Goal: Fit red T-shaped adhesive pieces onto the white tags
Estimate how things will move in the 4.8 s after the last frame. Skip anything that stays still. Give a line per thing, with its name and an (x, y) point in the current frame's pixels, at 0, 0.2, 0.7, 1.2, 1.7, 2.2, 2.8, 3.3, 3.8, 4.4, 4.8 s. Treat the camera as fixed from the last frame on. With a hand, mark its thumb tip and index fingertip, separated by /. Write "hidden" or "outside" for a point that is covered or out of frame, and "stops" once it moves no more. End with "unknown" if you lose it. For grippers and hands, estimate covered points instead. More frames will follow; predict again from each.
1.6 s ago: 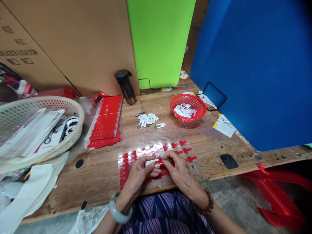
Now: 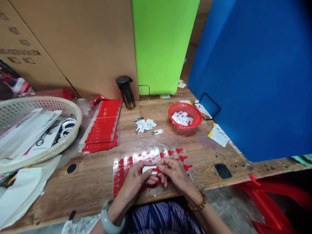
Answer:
white tag with metal end: (150, 170) (161, 151) hidden hidden hidden hidden hidden hidden hidden hidden hidden
white tag with metal end: (158, 132) (158, 132) (156, 132) (157, 135) (158, 171) (158, 171) (155, 167) (154, 156) stops
clear sheet of red T-shaped adhesives: (150, 168) (150, 168) (150, 168) (150, 168) (150, 168) (150, 168) (150, 168) (155, 162) stops
red T-shaped adhesive piece: (156, 170) (165, 154) hidden hidden hidden hidden hidden hidden hidden hidden hidden
left hand: (157, 168)/(155, 165) (152, 161)/(149, 156) (153, 162)/(151, 159) (152, 160)/(150, 157) (158, 172)/(160, 177) (158, 171)/(156, 175) (158, 165)/(156, 167) (157, 153)/(155, 156) stops
right hand: (157, 164)/(157, 171) (169, 151)/(169, 154) (158, 134)/(156, 132) (158, 138)/(157, 136) (160, 172)/(158, 164) (167, 174)/(165, 158) (171, 179)/(168, 182) (168, 167)/(165, 165) (170, 167)/(167, 170) (168, 167)/(165, 170) (170, 172)/(171, 178)

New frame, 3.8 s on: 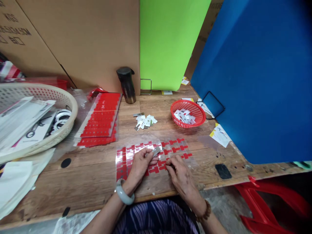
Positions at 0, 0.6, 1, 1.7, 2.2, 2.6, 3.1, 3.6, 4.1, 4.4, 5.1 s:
white tag with metal end: (155, 152) (155, 152) (155, 152) (154, 165) (154, 168) stops
red T-shaped adhesive piece: (163, 168) (163, 168) (164, 170) (159, 166) stops
left hand: (157, 151)/(155, 154) (157, 152)/(155, 153) (157, 151)/(155, 153) (157, 171)/(158, 162) (157, 174)/(158, 163) (157, 174)/(158, 163) (159, 171)/(158, 165) (158, 167)/(155, 162) (158, 170)/(155, 165) stops
right hand: (169, 165)/(167, 169) (168, 165)/(165, 168) (169, 171)/(170, 177) (165, 165)/(166, 168) (165, 167)/(165, 170) (164, 167)/(166, 171) (164, 167)/(165, 170) (163, 169)/(162, 172) (165, 166)/(163, 169) stops

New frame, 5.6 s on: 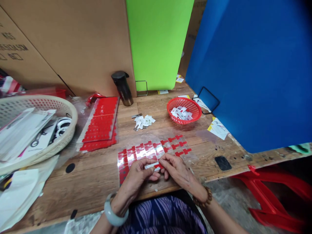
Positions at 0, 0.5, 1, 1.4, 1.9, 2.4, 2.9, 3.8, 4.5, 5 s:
white tag with metal end: (153, 166) (155, 165) (184, 118) hidden hidden hidden hidden hidden hidden hidden
white tag with metal end: hidden hidden hidden hidden hidden hidden (139, 121) (151, 163) (148, 164) (147, 162)
pile of white tags: (144, 122) (144, 122) (144, 122) (144, 122) (143, 128) (145, 137) (148, 135) stops
left hand: (159, 167)/(158, 162) (157, 162)/(158, 160) (150, 161)/(150, 155) (151, 159)/(151, 157) (150, 162)/(151, 160) (151, 162)/(151, 160) (151, 161)/(151, 160) (152, 160)/(153, 164) (148, 163)/(148, 168) (150, 162)/(148, 161)
right hand: (161, 159)/(161, 167) (156, 165)/(161, 165) (186, 123)/(182, 125) (137, 121)/(136, 115) (138, 128)/(138, 124) (145, 124)/(141, 124) (139, 119)/(141, 120) (157, 157)/(155, 153) (168, 159)/(164, 154) (161, 173)/(158, 173)

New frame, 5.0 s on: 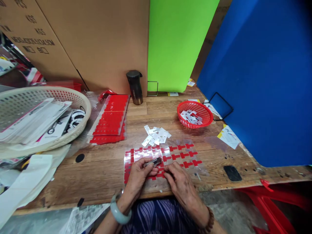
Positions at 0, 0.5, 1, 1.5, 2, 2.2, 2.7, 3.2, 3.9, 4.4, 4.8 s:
white tag with metal end: (154, 162) (154, 162) (153, 162) (154, 162) (156, 169) stops
red T-shaped adhesive piece: hidden (160, 175) (160, 175) (164, 175) (162, 169) stops
left hand: (156, 163)/(154, 161) (156, 163)/(154, 160) (156, 163)/(153, 159) (157, 167)/(154, 159) (162, 172)/(158, 164) (162, 173)/(159, 164) (163, 172)/(161, 164) stops
right hand: (167, 175)/(163, 175) (168, 181)/(163, 172) (166, 174)/(164, 180) (169, 174)/(171, 177) (168, 168)/(169, 171) (168, 168)/(169, 171) (169, 167)/(170, 170) (168, 167)/(169, 170) (170, 167)/(168, 170) (170, 165)/(168, 168) (169, 166)/(168, 167)

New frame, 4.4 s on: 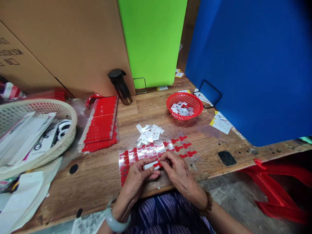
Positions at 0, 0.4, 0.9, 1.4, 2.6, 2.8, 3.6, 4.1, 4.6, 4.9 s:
white tag with metal end: hidden hidden hidden hidden (146, 129) (144, 130) (145, 157) (148, 158) (144, 153) (144, 150)
clear sheet of red T-shaped adhesives: (157, 159) (157, 159) (157, 159) (157, 159) (157, 159) (157, 159) (159, 162) (163, 163) stops
left hand: (157, 168)/(154, 161) (158, 167)/(155, 161) (157, 167)/(154, 160) (156, 163)/(154, 163) (152, 161)/(150, 158) (151, 161)/(150, 158) (145, 156)/(143, 156) (147, 158)/(145, 157) (145, 153)/(142, 152) (146, 150)/(143, 148)
right hand: (164, 161)/(163, 164) (164, 162)/(163, 164) (166, 152)/(163, 155) (155, 162)/(157, 166) (150, 130)/(148, 129) (150, 129)/(150, 129) (163, 151)/(162, 152) (160, 146)/(157, 147) (159, 146)/(155, 147) (159, 146)/(157, 149)

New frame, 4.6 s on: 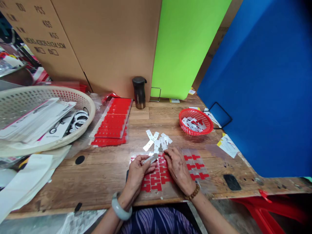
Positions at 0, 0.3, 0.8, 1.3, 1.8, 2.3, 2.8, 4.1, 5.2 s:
white tag with metal end: (152, 159) (151, 156) (151, 155) (154, 165) (155, 169) (155, 169) (155, 169) (154, 167) (153, 169)
red T-shaped adhesive piece: hidden (162, 157) (161, 162) (161, 167) stops
left hand: (154, 159)/(149, 157) (154, 157)/(151, 154) (154, 157)/(150, 153) (157, 169)/(154, 162) (159, 173)/(158, 165) (160, 173)/(158, 165) (160, 172)/(158, 165) (161, 169)/(156, 164) (160, 170)/(155, 165)
right hand: (168, 156)/(163, 155) (167, 155)/(165, 157) (167, 160)/(167, 164) (167, 165)/(168, 167) (167, 169)/(167, 172) (167, 168)/(167, 171) (167, 168)/(168, 170) (166, 167)/(165, 170) (169, 162)/(170, 155)

